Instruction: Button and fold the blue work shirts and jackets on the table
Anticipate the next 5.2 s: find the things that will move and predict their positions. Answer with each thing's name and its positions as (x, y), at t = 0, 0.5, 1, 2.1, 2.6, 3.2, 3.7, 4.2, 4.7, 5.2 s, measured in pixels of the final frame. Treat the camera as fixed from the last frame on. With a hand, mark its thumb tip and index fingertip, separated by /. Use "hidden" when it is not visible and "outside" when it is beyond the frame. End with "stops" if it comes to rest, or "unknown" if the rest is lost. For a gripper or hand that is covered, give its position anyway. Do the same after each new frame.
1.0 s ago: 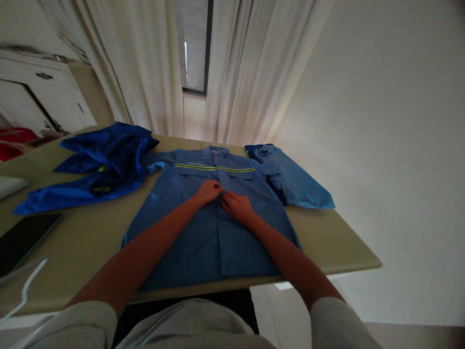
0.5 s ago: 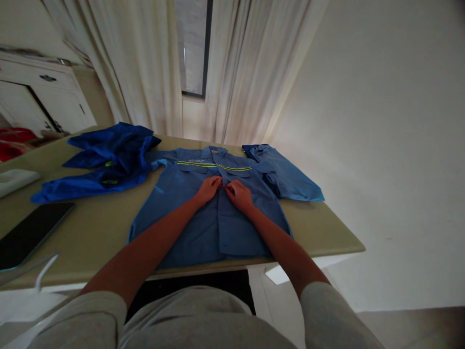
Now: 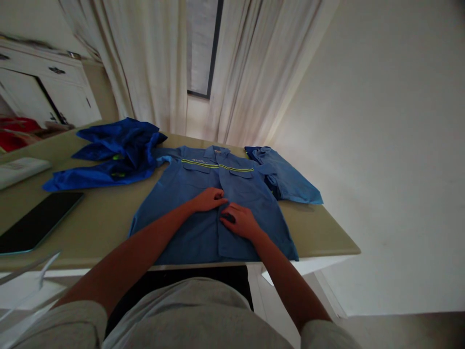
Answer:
blue work shirt with yellow chest stripes: (219, 196) (219, 195) (218, 197) (219, 197) (217, 196) (218, 198) (218, 203) stops
left hand: (228, 201)/(218, 203) (229, 200)/(218, 203) (228, 198)/(219, 202) (226, 217)/(225, 213) (232, 221)/(236, 205) (225, 197)/(226, 190) (216, 207)/(215, 193) (215, 186)/(216, 182) (217, 191)/(220, 187) (215, 187)/(218, 187)
right hand: (222, 219)/(221, 215) (225, 210)/(226, 212) (225, 210)/(225, 212) (227, 210)/(226, 193) (261, 196)/(258, 190) (248, 195)/(244, 189) (218, 232)/(219, 213) (218, 180)/(220, 183) (218, 189)/(220, 189) (224, 188)/(220, 185)

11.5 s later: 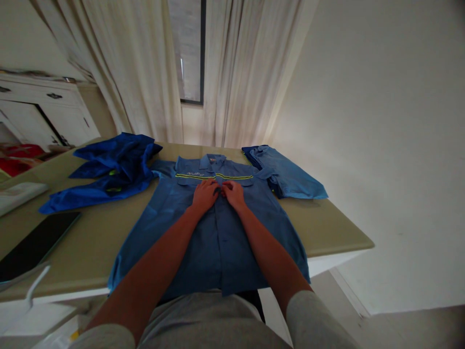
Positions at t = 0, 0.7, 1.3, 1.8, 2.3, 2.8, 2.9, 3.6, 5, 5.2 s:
left hand: (217, 192)/(220, 186) (217, 190)/(220, 188) (218, 211)/(219, 210) (218, 209)/(219, 208) (218, 207)/(220, 208) (216, 207)/(219, 204) (215, 207)/(219, 205) (218, 207)/(215, 209) (217, 207)/(217, 205) (218, 207)/(218, 205)
right hand: (223, 186)/(220, 184) (225, 206)/(223, 205) (225, 202)/(223, 204) (224, 207)/(223, 207) (222, 207)/(222, 208) (223, 207)/(219, 206) (221, 207)/(218, 206) (220, 211)/(218, 209) (220, 204)/(219, 204) (220, 203)/(220, 204)

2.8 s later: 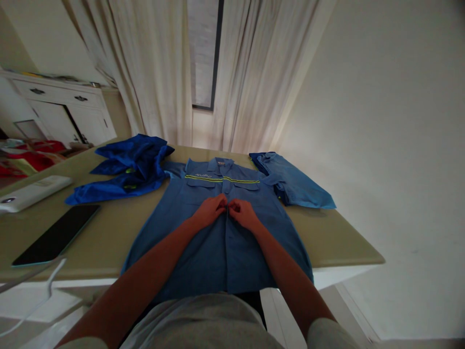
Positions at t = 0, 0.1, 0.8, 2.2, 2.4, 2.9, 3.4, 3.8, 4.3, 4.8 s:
left hand: (223, 209)/(226, 207) (223, 210)/(226, 208) (225, 209)/(222, 211) (224, 210)/(225, 208) (225, 209)/(226, 208) (227, 207)/(225, 210) (225, 211)/(224, 212) (225, 240)/(223, 237) (227, 237)/(229, 240) (227, 236)/(228, 240)
right hand: (230, 210)/(226, 209) (229, 210)/(225, 209) (227, 214)/(225, 211) (227, 206)/(226, 206) (227, 206)/(227, 206) (228, 203)/(228, 209) (221, 237)/(230, 233) (236, 233)/(234, 234) (233, 235)/(234, 240) (233, 233)/(235, 242)

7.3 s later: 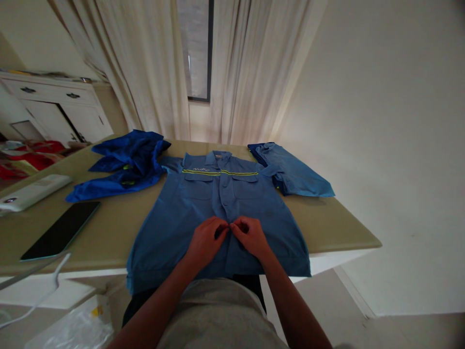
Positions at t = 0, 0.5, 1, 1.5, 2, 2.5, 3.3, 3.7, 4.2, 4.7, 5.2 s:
left hand: (225, 228)/(227, 230) (223, 229)/(227, 230) (223, 228)/(227, 228) (224, 228)/(227, 227) (229, 226)/(229, 227) (203, 226)/(203, 208) (198, 164)/(198, 160) (202, 159)/(201, 159) (201, 159)/(198, 161) (201, 151)/(197, 152) (188, 165)/(191, 164)
right hand: (231, 224)/(234, 232) (230, 229)/(231, 231) (231, 233)/(228, 233) (231, 229)/(229, 230) (232, 225)/(233, 228) (237, 243)/(241, 222) (242, 166)/(246, 161) (242, 162)/(244, 160) (248, 165)/(246, 163) (248, 160)/(251, 160) (257, 174)/(255, 166)

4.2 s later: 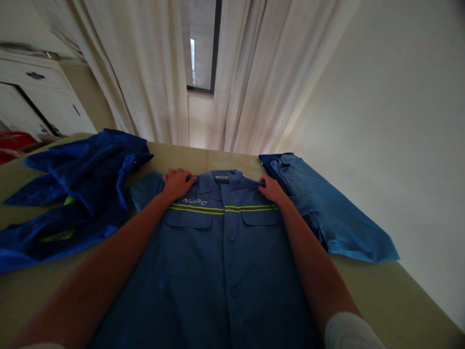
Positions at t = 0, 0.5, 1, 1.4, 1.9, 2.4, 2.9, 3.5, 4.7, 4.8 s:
left hand: (195, 178)/(191, 178) (194, 172)/(188, 172) (174, 190)/(179, 186) (157, 180)/(160, 177) (167, 177)/(158, 170) (171, 156)/(170, 158) (188, 180)/(189, 172) (186, 169)/(182, 172) (122, 198)/(110, 206) (121, 185)/(113, 191)
right hand: (260, 187)/(258, 183) (262, 182)/(266, 183) (273, 204)/(270, 190) (268, 202)/(269, 185) (202, 221)/(200, 200) (203, 220)/(198, 200) (204, 222)/(202, 201) (177, 243)/(177, 202) (166, 204)/(166, 192) (164, 203)/(166, 190)

